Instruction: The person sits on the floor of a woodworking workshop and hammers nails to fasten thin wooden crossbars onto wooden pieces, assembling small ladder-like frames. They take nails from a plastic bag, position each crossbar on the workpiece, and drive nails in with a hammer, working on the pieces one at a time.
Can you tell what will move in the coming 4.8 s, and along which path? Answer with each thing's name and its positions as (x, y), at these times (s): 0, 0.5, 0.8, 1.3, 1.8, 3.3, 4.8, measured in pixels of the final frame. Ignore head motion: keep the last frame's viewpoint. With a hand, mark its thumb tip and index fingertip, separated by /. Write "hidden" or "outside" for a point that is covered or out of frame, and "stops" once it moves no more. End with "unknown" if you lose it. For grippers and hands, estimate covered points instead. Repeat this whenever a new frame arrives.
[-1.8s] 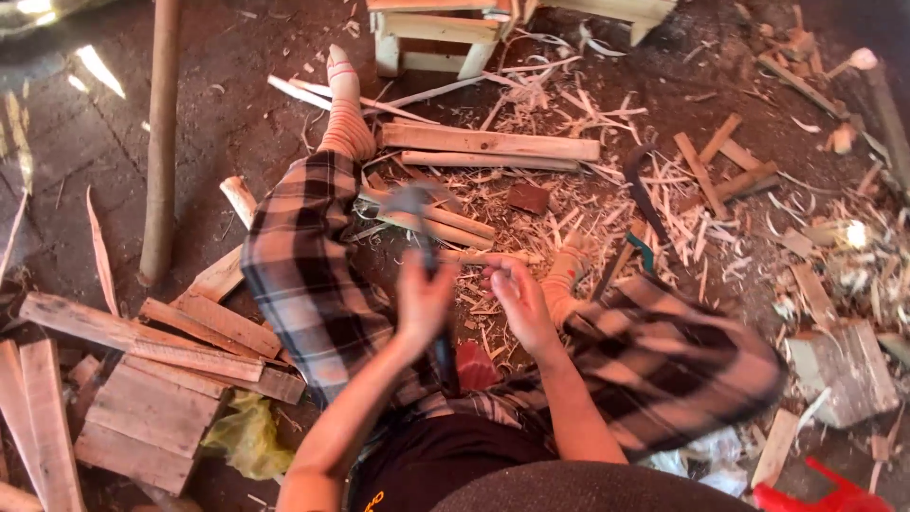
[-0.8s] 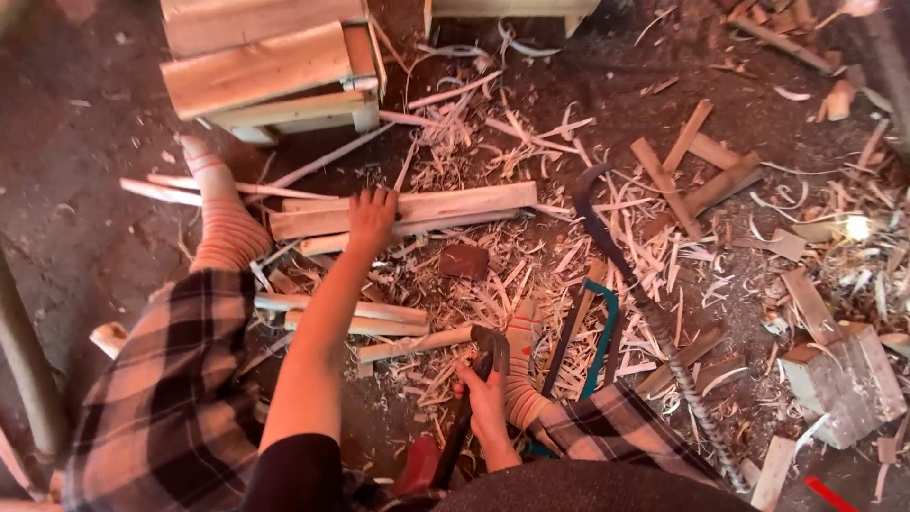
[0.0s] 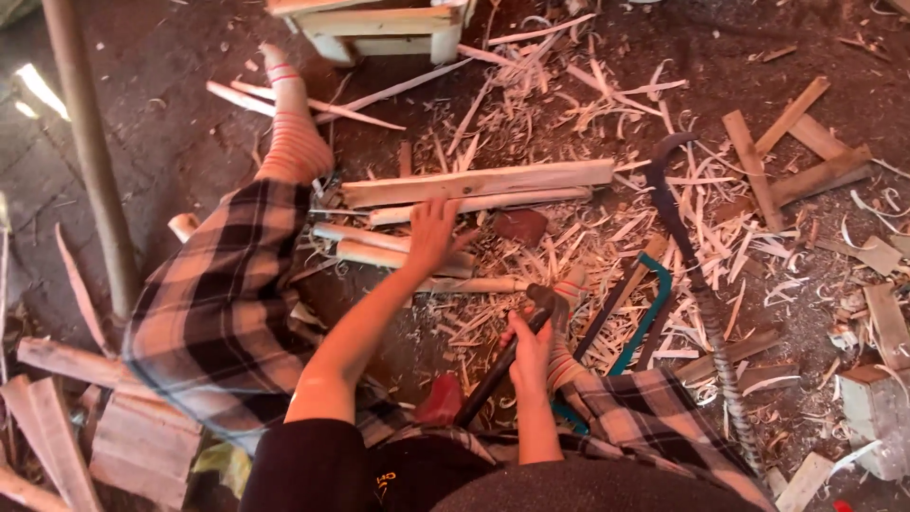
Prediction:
hammer with dark handle: (505, 356) (507, 362) (514, 358) (515, 365) (505, 363) (501, 382) (497, 365)
long flat wooden plank: (476, 182) (476, 182) (476, 182) (476, 182) (472, 183) (468, 117) (468, 117)
short round wooden stick: (377, 239) (379, 264) (381, 276) (378, 284) (378, 284) (378, 284) (328, 255)
short round wooden stick: (391, 259) (391, 259) (391, 259) (410, 290) (430, 286) (416, 305) (363, 239)
short thinner wooden stick: (473, 284) (473, 284) (473, 284) (473, 284) (473, 284) (450, 316) (384, 228)
left hand: (477, 233)/(459, 201) (454, 279)/(456, 267) (459, 264)/(460, 262) (472, 262)/(463, 236) (451, 189)/(430, 174) (493, 307)/(489, 264) (388, 233)/(365, 189)

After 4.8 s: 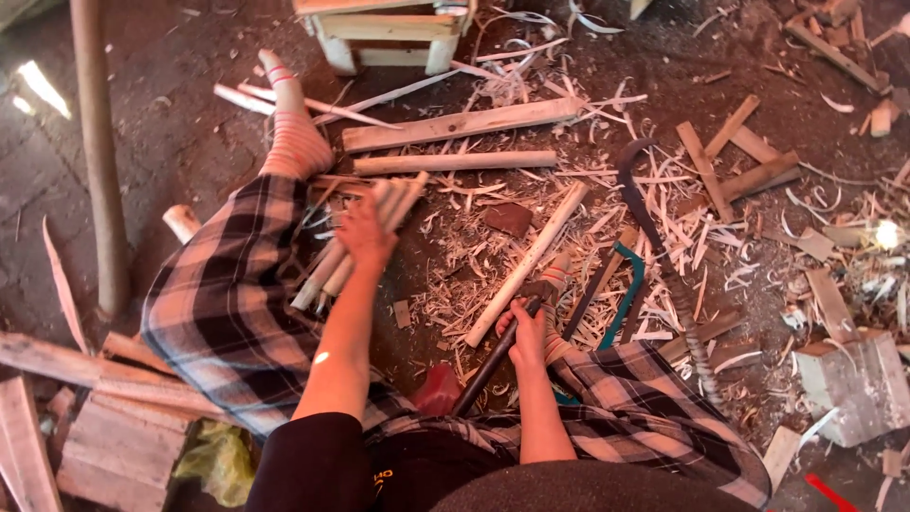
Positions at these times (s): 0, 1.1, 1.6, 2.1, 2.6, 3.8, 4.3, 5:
hammer with dark handle: (498, 353) (502, 338) (502, 338) (500, 339) (512, 322) (533, 235) (521, 250) (526, 246)
long flat wooden plank: (464, 125) (464, 125) (464, 125) (467, 112) (463, 90) stops
long pale round wooden stick: (528, 263) (528, 263) (528, 263) (528, 263) (528, 263) (534, 218) (527, 231) (529, 230)
long round wooden stick: (455, 162) (475, 134) (445, 286) (512, 183) (443, 202) (442, 207) (442, 198) (437, 198)
short round wooden stick: (338, 249) (358, 215) stops
short round wooden stick: (367, 239) (372, 219) stops
short thinner wooden stick: (387, 228) hidden (401, 207) stops
reddish-brown sandpaper piece: (508, 219) (508, 219) (508, 219) (572, 104) (564, 88) stops
left hand: (388, 235)/(367, 193) (472, 155)/(458, 130) (436, 308)/(428, 287) (502, 207)/(490, 197) (442, 222)/(425, 215) (446, 232)/(430, 223) (445, 220)/(429, 212) (430, 229)/(419, 219)
right hand: (514, 300)/(521, 302) (513, 289)/(517, 291) (513, 291)/(517, 293) (513, 286)/(516, 291) (517, 284)/(538, 289) (514, 231)/(529, 218) (509, 257)/(520, 248) (514, 249)/(528, 246)

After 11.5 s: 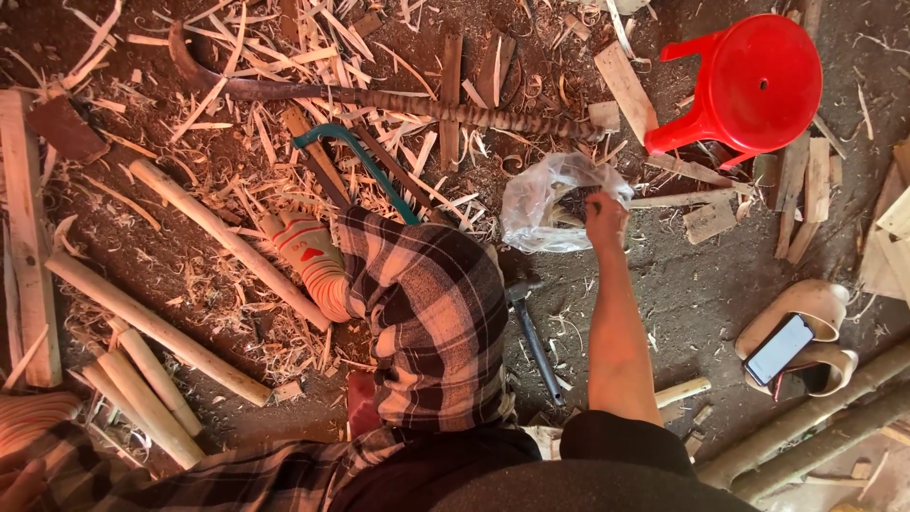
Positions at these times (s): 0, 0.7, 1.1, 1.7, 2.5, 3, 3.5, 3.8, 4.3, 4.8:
small metal nails: (587, 203) (598, 214) (610, 210) (586, 214) (600, 216) (585, 225) (393, 462) outside (292, 469) (300, 409)
left hand: (38, 463)/(33, 446) (38, 461)/(27, 446) (45, 459)/(28, 447) (44, 460)/(30, 450) (50, 457)/(39, 439) (159, 414)/(139, 388) (383, 511)/(370, 491) outside (291, 481)/(301, 464) (301, 418)/(301, 406)
right hand: (591, 208)/(587, 200) (597, 220)/(594, 215) (602, 211)/(599, 200) (585, 220)/(586, 208) (596, 213)/(595, 211) (589, 219)/(587, 222) (417, 446)/(404, 442) outside (551, 278)/(548, 274) (550, 275)/(554, 272)

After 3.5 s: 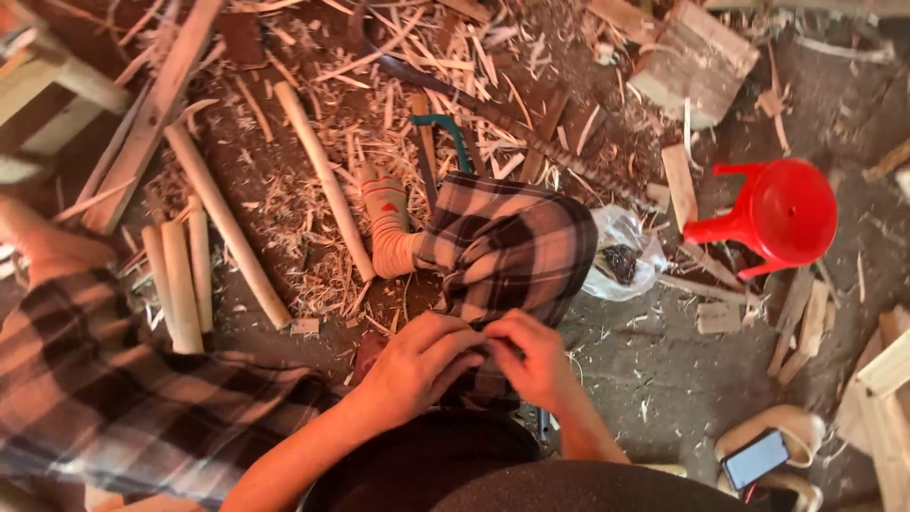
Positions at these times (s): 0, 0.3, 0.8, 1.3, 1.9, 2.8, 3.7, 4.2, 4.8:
small metal nails: (483, 338) (467, 386) (347, 359) (345, 331) (302, 327) hidden (302, 332) (310, 320) (302, 322)
short flat wooden slat: (680, 188) (680, 188) (680, 188) (680, 188) (680, 188) (680, 188) (700, 190) (630, 172) (529, 177)
left hand: (477, 362)/(480, 335) (449, 408)/(467, 387) (344, 368)/(353, 360) (344, 338)/(345, 330) (301, 330)/(303, 329) (307, 321)/(304, 323) (301, 330)/(303, 333) (311, 321)/(315, 322) (303, 322)/(307, 321)
right hand: (492, 346)/(485, 337) (467, 394)/(463, 386) (581, 306)/(578, 303) (568, 317)/(571, 317) (474, 244)/(482, 232) (556, 222)/(562, 216) (682, 211)/(716, 215) (628, 195)/(627, 184) (543, 195)/(535, 188)

